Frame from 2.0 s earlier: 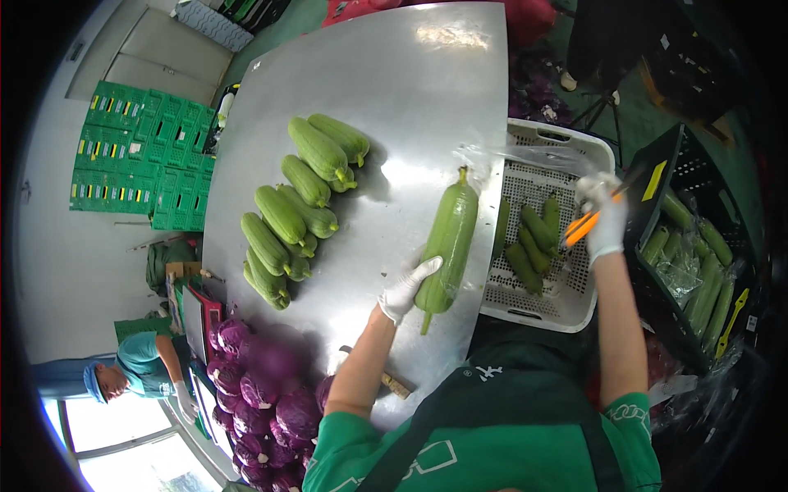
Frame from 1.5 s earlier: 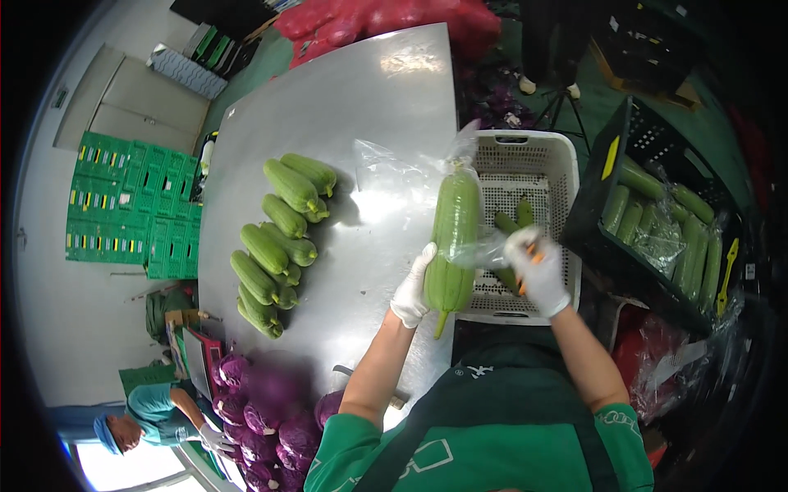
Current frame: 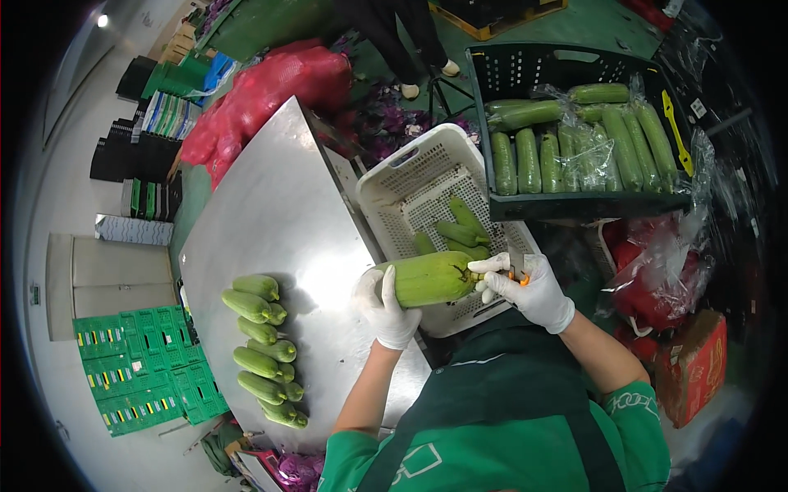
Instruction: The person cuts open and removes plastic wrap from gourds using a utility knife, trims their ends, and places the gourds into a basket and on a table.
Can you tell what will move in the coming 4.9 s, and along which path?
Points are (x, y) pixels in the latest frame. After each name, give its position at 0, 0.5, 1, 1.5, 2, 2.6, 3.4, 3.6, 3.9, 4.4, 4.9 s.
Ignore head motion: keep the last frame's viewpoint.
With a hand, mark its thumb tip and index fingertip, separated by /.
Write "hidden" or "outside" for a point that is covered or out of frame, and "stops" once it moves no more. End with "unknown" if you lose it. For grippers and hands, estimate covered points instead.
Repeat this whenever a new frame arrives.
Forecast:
orange utility knife: (515, 277) (479, 262) (489, 269) (502, 265) (474, 258) (453, 267) (429, 289) (429, 278) (473, 242) (512, 280) (532, 281)
green gourd: (426, 279) (406, 279) (400, 285) (414, 273) (417, 294) (412, 309) (371, 286) (375, 290) (362, 316) (238, 337) hidden
left hand: (406, 296)/(392, 267) (394, 292)/(383, 267) (390, 289)/(376, 272) (410, 297)/(384, 262) (413, 325)/(389, 289) (414, 346)/(393, 304) (343, 288)/(369, 265) (348, 293)/(374, 269) (333, 318)/(359, 293) (236, 325)/(238, 337) (252, 316)/(236, 318)
right hand: (485, 277)/(474, 267) (444, 294)/(449, 257) (456, 286)/(445, 268) (476, 257)/(468, 248) (461, 253)/(453, 235) (428, 274)/(421, 266) (416, 286)/(403, 264) (424, 273)/(406, 254) (467, 238)/(462, 234) (488, 271)/(488, 275) (511, 275)/(513, 268)

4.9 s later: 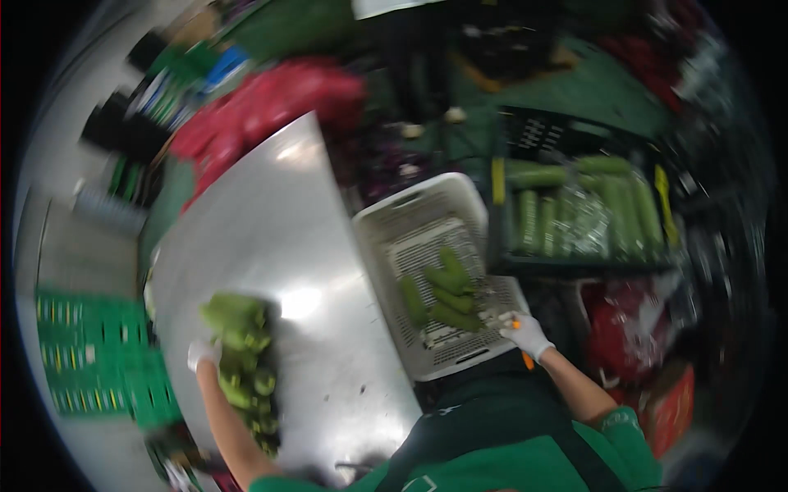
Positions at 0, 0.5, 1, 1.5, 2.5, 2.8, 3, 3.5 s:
orange utility knife: (520, 335) (556, 340) (604, 332) (575, 278) (463, 316) (442, 336) (413, 343) (403, 369)
green gourd: (537, 176) (536, 169) (542, 189) (498, 170) (342, 326) (347, 332) (346, 332) (346, 344)
clear plastic wrap: hidden (540, 169) (544, 187) (505, 175) (349, 328) (350, 336) (343, 335) (339, 343)
left hand: (223, 340)/(203, 338) (535, 189)/(529, 162) (563, 185)/(548, 191) (506, 148)/(510, 152) (323, 317)/(330, 303) (323, 321)/(343, 308) (329, 326)/(348, 313) (395, 383)/(383, 377)
right hand: (501, 328)/(502, 321) (547, 340)/(545, 328) (596, 322)/(592, 316) (565, 276)/(565, 242) (463, 309)/(448, 291) (414, 346)/(405, 332) (389, 350)/(386, 346) (398, 370)/(395, 367)

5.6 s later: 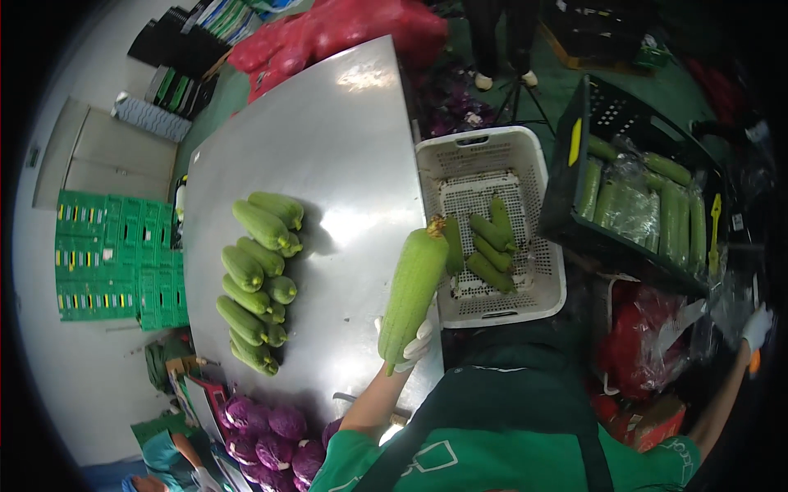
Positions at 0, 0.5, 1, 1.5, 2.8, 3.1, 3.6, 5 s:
orange utility knife: hidden (546, 229) (553, 236) (538, 236) (521, 282) (544, 297) (576, 307) (620, 253)
green gourd: (412, 295) (501, 283) (485, 298) (428, 254) (304, 179) (269, 184) hidden (277, 186)
green gourd: (605, 203) (605, 203) (605, 203) (605, 203) (605, 203) (605, 203) (605, 203) (543, 150)
clear plastic wrap: hidden hidden hidden hidden hidden hidden (581, 186) (535, 152)
left hand: (369, 320)/(421, 300) (453, 337)/(446, 273) (412, 306)/(485, 310) (399, 251)/(433, 238) (330, 173)/(304, 182) (286, 175)/(248, 189) (345, 93)/(329, 80) (545, 112)/(547, 115)

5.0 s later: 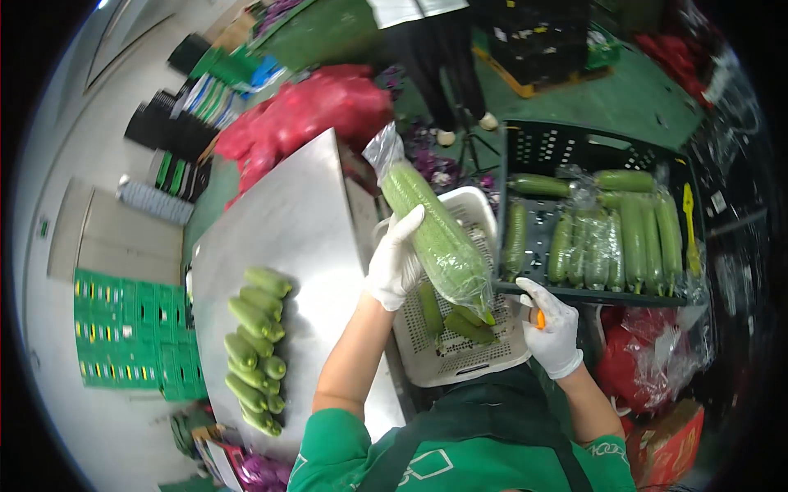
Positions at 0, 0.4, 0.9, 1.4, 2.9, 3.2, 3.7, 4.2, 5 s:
orange utility knife: (534, 316) (435, 347) (421, 344) (426, 324) (415, 342) (442, 318) (468, 244) (422, 352) (683, 384)
green gourd: (436, 236) (357, 315) (355, 333) (369, 342) (365, 338) (367, 349) (363, 350) (378, 327) (415, 319)
clear plastic wrap: (436, 236) (358, 317) (355, 336) (370, 345) (360, 342) (363, 339) (399, 259) (387, 280) (682, 334)
left hand: (415, 209)/(436, 201) (315, 301)/(326, 289) (316, 323)/(328, 314) (334, 329)/(347, 322) (365, 392)/(365, 395) (338, 393)/(336, 395) (353, 372)/(337, 356) (352, 347)/(378, 335) (414, 345)/(404, 314)
right hand: (525, 309)/(522, 279) (435, 342)/(412, 322) (419, 342)/(400, 321) (404, 332)/(399, 315) (399, 347)/(406, 348) (423, 299)/(430, 300) (451, 209)/(456, 211) (389, 356)/(394, 331) (708, 356)/(703, 342)

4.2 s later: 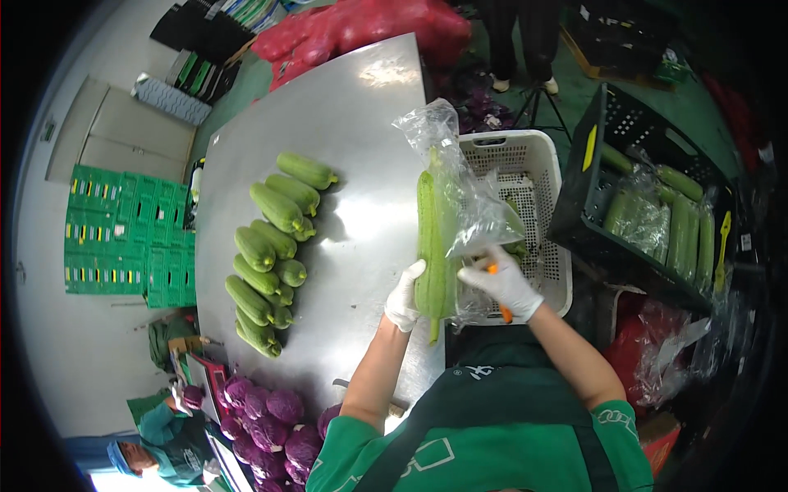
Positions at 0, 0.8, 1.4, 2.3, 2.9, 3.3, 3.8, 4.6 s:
orange utility knife: (496, 278) (684, 386) (583, 249) (623, 305) (663, 330) (669, 318) (687, 281) (681, 270)
green gourd: (436, 244) (507, 240) (549, 258) (521, 240) (503, 257) (494, 239) hidden hidden
green gourd: hidden (586, 193) (586, 193) (586, 193) (586, 193) (586, 193) (572, 196) (644, 156)
clear plastic wrap: (465, 191) (695, 338) hidden hidden hidden hidden hidden hidden
clear plastic wrap: hidden hidden (587, 193) (587, 193) (587, 193) (587, 193) (573, 196) (646, 156)
left hand: (418, 258)/(445, 250) (500, 265)/(487, 230) (530, 284)/(518, 243) (519, 246)/(503, 241) (500, 264)/(487, 264) (487, 266)/(486, 270) (601, 167)/(573, 158) (655, 129)/(655, 145)
right hand: (461, 275)/(466, 248) (711, 367)/(708, 354) (557, 232)/(562, 205) (618, 280)/(613, 264) (664, 308)/(659, 301) (669, 298)/(663, 293) (689, 266)/(680, 257) (676, 247)/(668, 236)

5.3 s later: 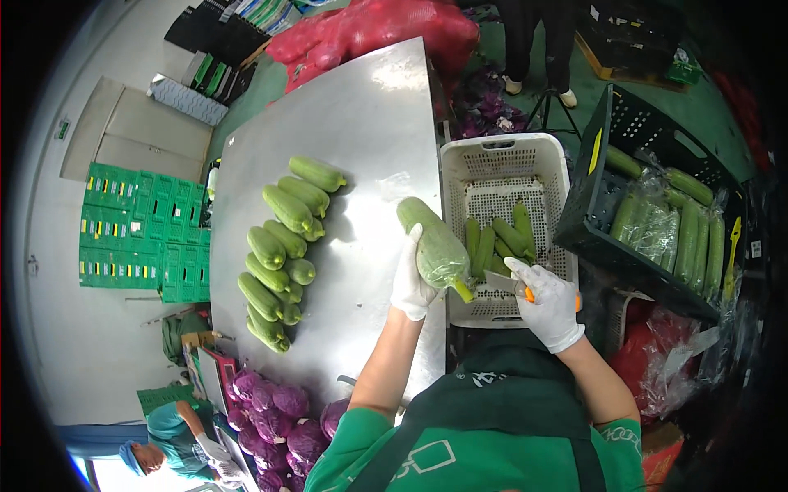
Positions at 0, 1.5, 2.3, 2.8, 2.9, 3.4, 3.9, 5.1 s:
orange utility knife: (529, 293) (462, 283) (465, 276) (441, 278) (438, 267) (432, 278) (451, 264) (731, 298)
green gourd: (435, 245) (415, 249) (416, 253) (399, 265) (398, 265) (397, 269) (429, 287) (435, 226)
clear plastic wrap: (437, 248) (410, 241) (412, 247) (395, 257) (395, 257) (392, 258) (430, 241) (637, 262)
left hand: (415, 225)/(433, 221) (425, 275)/(404, 258) (386, 289)/(388, 293) (409, 282)/(404, 276) (408, 282)/(409, 276) (390, 284)/(407, 273) (410, 319)/(420, 293) (429, 277)/(456, 240)
right hand: (518, 287)/(510, 257) (446, 280)/(451, 276) (453, 276)/(452, 277) (422, 285)/(425, 285) (422, 269)/(424, 273) (415, 276)/(420, 272) (431, 232)/(436, 237) (753, 274)/(754, 270)

